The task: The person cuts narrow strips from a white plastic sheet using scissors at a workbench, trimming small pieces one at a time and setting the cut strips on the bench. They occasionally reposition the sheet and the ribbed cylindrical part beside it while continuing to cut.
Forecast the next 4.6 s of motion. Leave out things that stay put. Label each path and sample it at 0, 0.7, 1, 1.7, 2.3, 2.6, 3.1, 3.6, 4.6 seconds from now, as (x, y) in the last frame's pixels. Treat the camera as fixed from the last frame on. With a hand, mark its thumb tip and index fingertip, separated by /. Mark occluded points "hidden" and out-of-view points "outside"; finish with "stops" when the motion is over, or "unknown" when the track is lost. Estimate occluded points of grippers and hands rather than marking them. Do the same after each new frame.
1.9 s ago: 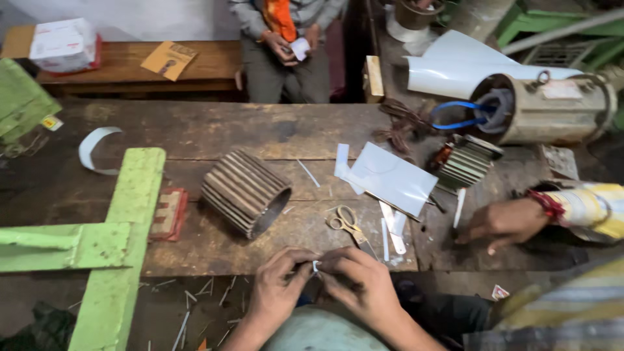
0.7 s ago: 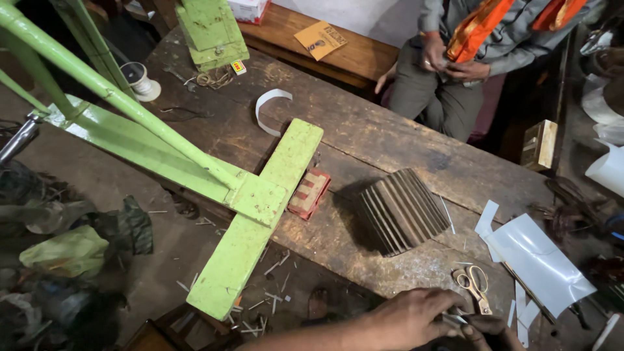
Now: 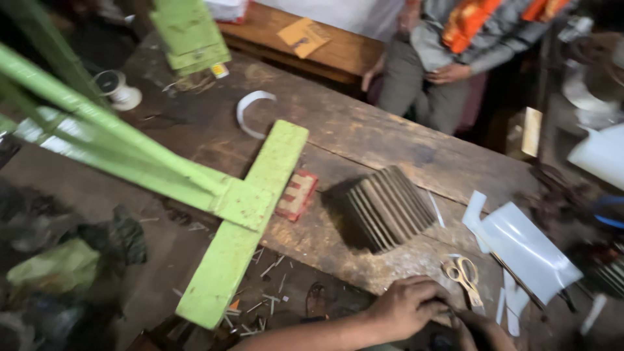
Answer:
scissors with brass handles: (468, 288) (468, 288) (468, 288) (453, 306) (464, 305) (461, 289) (486, 324) (442, 293) (440, 305)
white plastic strip: (447, 312) (446, 313) (457, 309) (413, 265) (413, 264) (409, 263) (455, 287) (405, 262) (407, 266)
left hand: (443, 308)/(444, 301) (440, 312)/(436, 303) (448, 304)/(448, 298) (414, 301)/(425, 282) (415, 300)/(425, 284) (420, 292)/(439, 287) (453, 289)/(445, 281) (412, 293)/(414, 286) (404, 304)/(417, 286)
right hand: (457, 318)/(461, 309) (448, 323)/(452, 319) (452, 314)/(455, 312) (443, 290)/(447, 276) (450, 282)/(451, 271) (450, 269)/(457, 267) (456, 298)/(455, 294) (432, 282)/(445, 285) (429, 293)/(429, 281)

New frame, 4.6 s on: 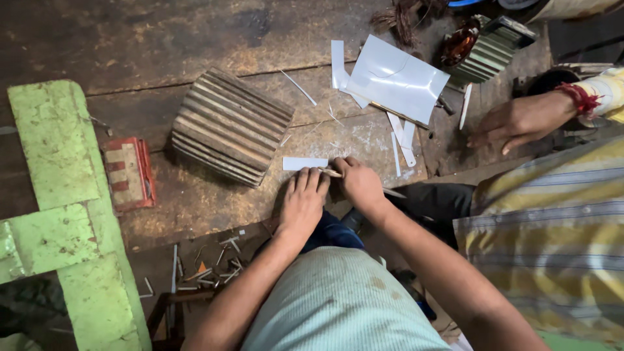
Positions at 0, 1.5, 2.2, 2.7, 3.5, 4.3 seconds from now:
scissors with brass handles: (349, 178) (358, 185) (378, 188) (378, 178) (391, 135) (402, 183)
white plastic strip: (304, 164) (303, 103) (316, 113) (322, 171) (359, 149) (371, 110)
left hand: (321, 196)/(324, 174) (329, 164)/(315, 164) (327, 169)/(320, 139) (305, 187)/(307, 175) (368, 177)/(348, 163) (377, 157)/(347, 116)
right hand: (336, 175)/(332, 163) (351, 215)/(352, 220) (368, 210)/(369, 225) (366, 202)/(363, 211) (369, 171)/(366, 164) (390, 224)/(381, 211)

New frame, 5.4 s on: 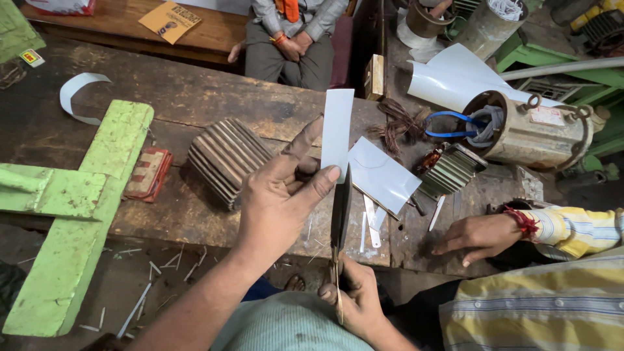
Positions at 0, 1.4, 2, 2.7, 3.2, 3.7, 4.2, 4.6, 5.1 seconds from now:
scissors with brass handles: (336, 249) (356, 233) (358, 238) (362, 230) (352, 222) (357, 220) stops
white plastic strip: (336, 135) (366, 171) (371, 191) (365, 205) (316, 227) (288, 218) (265, 195) stops
left hand: (332, 175)/(325, 146) (356, 203)/(348, 185) (361, 221)/(358, 178) (354, 233)/(352, 187) (301, 240)/(302, 226) (281, 250)/(284, 241) (229, 257)/(229, 252) (217, 260)/(218, 258) (215, 256)/(217, 255)
right hand: (320, 291)/(328, 279) (338, 281)/(339, 274) (338, 276)/(341, 273) (344, 262)/(345, 270) (357, 244)/(366, 240) (278, 219)/(291, 210) (261, 203)/(272, 191) (260, 196)/(266, 184) (262, 208)/(272, 192)

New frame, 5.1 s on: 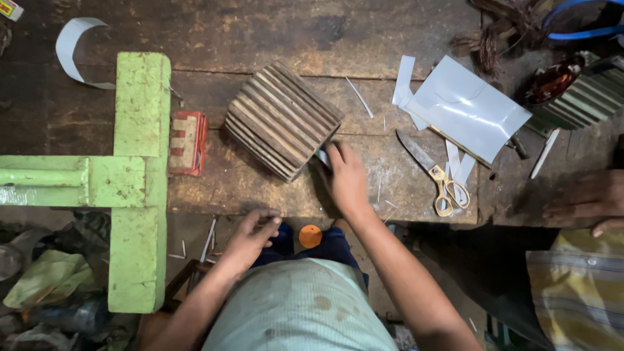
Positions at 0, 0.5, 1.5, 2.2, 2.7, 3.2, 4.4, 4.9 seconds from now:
scissors with brass handles: (437, 174) (437, 174) (437, 174) (437, 174) (437, 174) (437, 174) (431, 170) (425, 185)
white plastic strip: (403, 80) (403, 80) (403, 80) (403, 80) (403, 80) (362, 138) (350, 165) (404, 133)
ribbed cylindrical motor housing: (284, 121) (285, 120) (293, 119) (310, 123) (272, 129) stops
left hand: (275, 221)/(276, 216) (232, 145)/(219, 135) (284, 164)/(270, 146) (287, 167)/(286, 147) (229, 127)/(237, 119) (249, 182)/(237, 166) (350, 188)/(346, 179) (396, 172)/(376, 130)
right hand: (319, 166)/(328, 147) (322, 160)/(326, 151) (359, 153)/(349, 141) (369, 163)/(366, 158) (366, 134)/(370, 124) (348, 188)/(364, 165) (435, 199)/(441, 181) (422, 232)/(420, 227)

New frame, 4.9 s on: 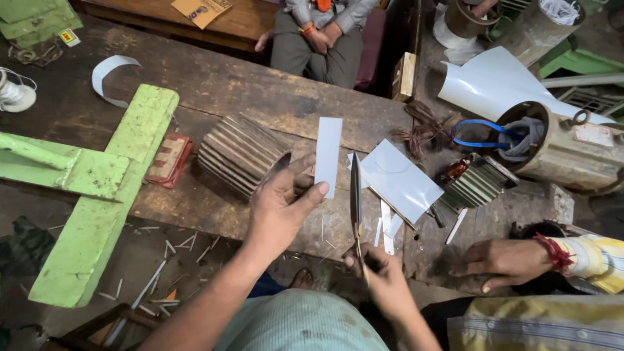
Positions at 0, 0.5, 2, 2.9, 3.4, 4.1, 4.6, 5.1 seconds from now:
scissors with brass handles: (357, 226) (350, 250) (344, 254) (342, 255) (353, 249) (360, 246) (362, 244) (363, 233)
white plastic strip: (328, 157) (350, 146) (350, 143) (343, 148) (367, 176) (376, 195) (380, 202) (332, 249)
left hand: (323, 191)/(315, 161) (346, 183)/(338, 147) (348, 182)/(337, 140) (327, 146)/(333, 148) (357, 171)/(352, 176) (367, 186)/(360, 185) (371, 191)/(365, 191) (325, 248)/(322, 239)
right hand: (350, 266)/(351, 266) (351, 301)/(336, 284) (331, 303)/(334, 291) (325, 293)/(336, 291) (338, 298)/(340, 287) (343, 288)/(343, 279) (343, 270)/(343, 267) (369, 244)/(372, 237)

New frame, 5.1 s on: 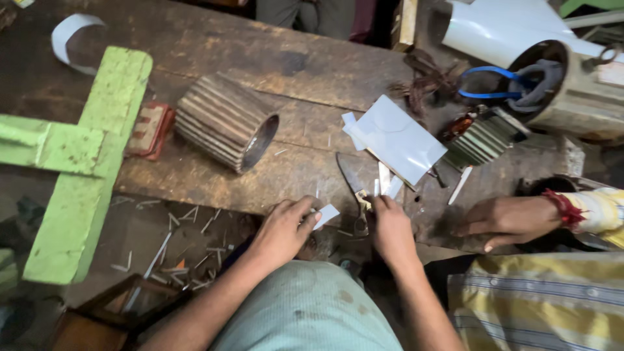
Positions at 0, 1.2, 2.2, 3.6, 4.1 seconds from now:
scissors with brass handles: (361, 197) (357, 191) (357, 191) (357, 191) (347, 202)
white plastic strip: (325, 215) (322, 227) (291, 217) (325, 217) (295, 178)
left hand: (318, 215)/(315, 206) (324, 217)/(318, 204) (293, 222)/(295, 199) (314, 214)/(315, 208) (296, 212)/(307, 193)
right hand: (366, 209)/(369, 201) (336, 218)/(339, 213) (316, 212)/(325, 203) (325, 222)/(331, 219) (353, 229)/(349, 209)

